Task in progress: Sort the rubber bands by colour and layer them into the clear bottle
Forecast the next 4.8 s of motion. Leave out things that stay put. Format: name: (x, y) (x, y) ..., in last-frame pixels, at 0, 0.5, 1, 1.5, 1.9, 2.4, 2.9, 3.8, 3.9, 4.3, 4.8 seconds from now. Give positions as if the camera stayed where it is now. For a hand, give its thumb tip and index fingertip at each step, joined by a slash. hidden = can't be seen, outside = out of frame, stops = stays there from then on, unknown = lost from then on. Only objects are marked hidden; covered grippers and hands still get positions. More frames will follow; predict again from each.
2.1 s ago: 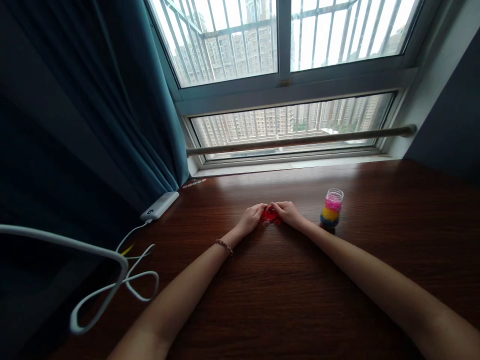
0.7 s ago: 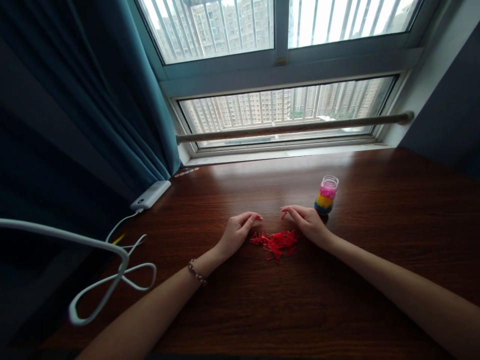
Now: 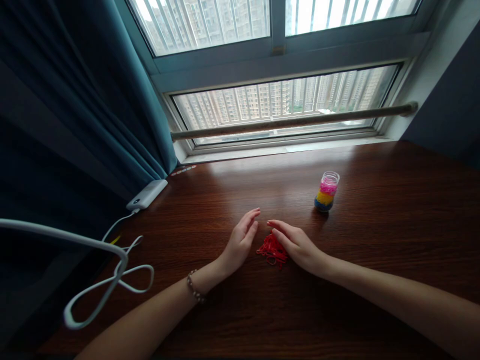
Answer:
clear bottle with layered rubber bands: (326, 192) (326, 192) (327, 192) (324, 200) (308, 226) (309, 226) (309, 231) stops
bunch of red rubber bands: (273, 249) (277, 248) (279, 248) (284, 251) stops
left hand: (259, 224)/(264, 213) (266, 249)/(268, 233) (271, 255)/(278, 234) (269, 238)/(270, 238) (267, 218)/(266, 216) (288, 208)/(287, 205) (289, 224)/(288, 223) (285, 220)/(285, 207) (283, 218)/(285, 207) (284, 217)/(286, 215) (284, 218)/(286, 216)
right hand: (275, 229)/(268, 221) (330, 193)/(356, 172) (316, 203)/(330, 185) (319, 214)/(324, 198) (318, 238)/(303, 215) (318, 242)/(303, 217) (319, 245)/(301, 221) (315, 244)/(300, 221) stops

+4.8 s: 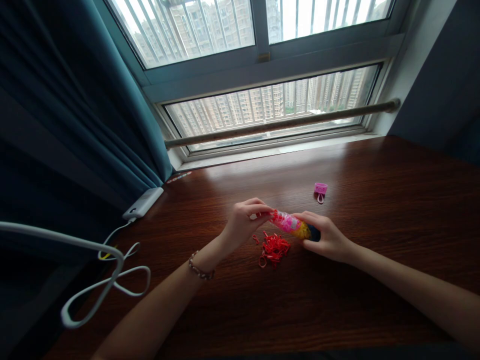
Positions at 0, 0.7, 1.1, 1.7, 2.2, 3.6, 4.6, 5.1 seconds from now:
clear bottle with layered rubber bands: (296, 226) (299, 231) (301, 223) (303, 207) (301, 209) (299, 225) stops
left hand: (273, 216)/(275, 215) (285, 239)/(290, 206) (270, 214)/(275, 199) (264, 273)/(265, 241) (277, 250)/(276, 250) (276, 222)/(274, 215) (275, 221)/(280, 217) (274, 221)/(275, 215)
right hand: (304, 241)/(289, 219) (305, 243)/(289, 222) (304, 236)/(293, 215) (306, 225)/(301, 203) (306, 226)/(300, 204) (305, 237)/(291, 217) stops

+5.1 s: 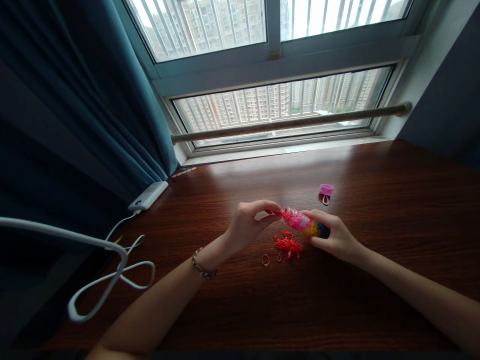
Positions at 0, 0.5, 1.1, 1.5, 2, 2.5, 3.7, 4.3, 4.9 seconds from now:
clear bottle with layered rubber bands: (306, 223) (306, 224) (307, 231) (304, 229) (302, 216) (270, 200) (263, 209) stops
left hand: (281, 219)/(282, 213) (282, 220)/(291, 219) (290, 229)/(294, 226) (287, 224)/(281, 205) (294, 231)/(288, 206) (275, 211)/(266, 192) (266, 216)/(266, 202) stops
right hand: (310, 238)/(298, 216) (309, 237)/(297, 216) (307, 244)/(294, 222) (305, 245)/(294, 220) (303, 237)/(298, 215) (291, 255)/(287, 235) (284, 202)/(283, 200) (286, 204)/(280, 205) (279, 213)/(275, 191)

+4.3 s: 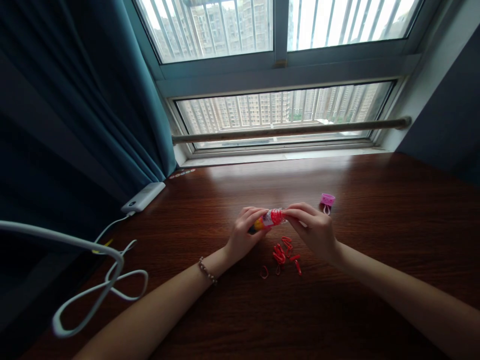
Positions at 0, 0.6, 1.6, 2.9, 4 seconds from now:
clear bottle with layered rubber bands: (265, 220) (263, 221) (258, 211) (262, 215) (268, 223)
bunch of red rubber bands: (284, 254) (284, 254) (283, 254) (289, 259) (282, 220)
left hand: (268, 228)/(269, 212) (267, 229)/(268, 213) (261, 219)/(256, 204) (264, 223)/(260, 207) (271, 232)/(272, 216)
right hand: (290, 216)/(283, 216) (282, 225)/(279, 202) (281, 244)/(284, 242) (291, 278)/(284, 250) (288, 220)/(286, 220)

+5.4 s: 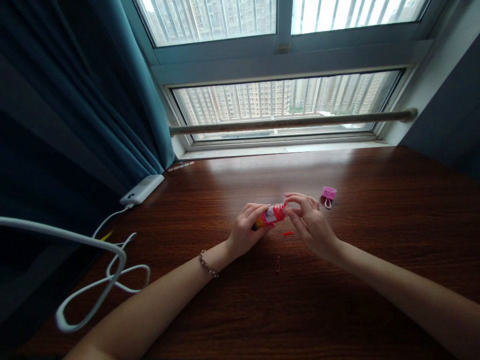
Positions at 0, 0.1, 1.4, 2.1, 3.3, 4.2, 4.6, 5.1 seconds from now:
clear bottle with layered rubber bands: (269, 216) (270, 217) hidden (270, 221) (259, 207) (263, 210) (268, 215) (267, 218)
pink bottle cap with loop: (329, 194) (329, 194) (329, 194) (329, 194) hidden (296, 205) (293, 208) (291, 211)
right hand: (291, 212)/(284, 203) (286, 217)/(281, 202) (278, 264)/(280, 265) (289, 224)/(286, 227) (307, 189)/(315, 178) (287, 217)/(294, 193) (287, 218)/(286, 201) (286, 221)/(283, 206)

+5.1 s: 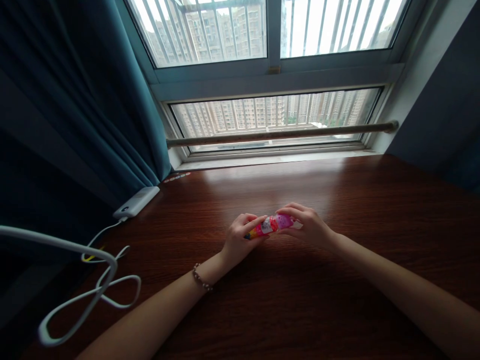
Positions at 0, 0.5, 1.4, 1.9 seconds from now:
right hand: (280, 230)/(277, 216) (284, 221)/(281, 200) (284, 225)/(280, 202) (281, 232)/(276, 211)

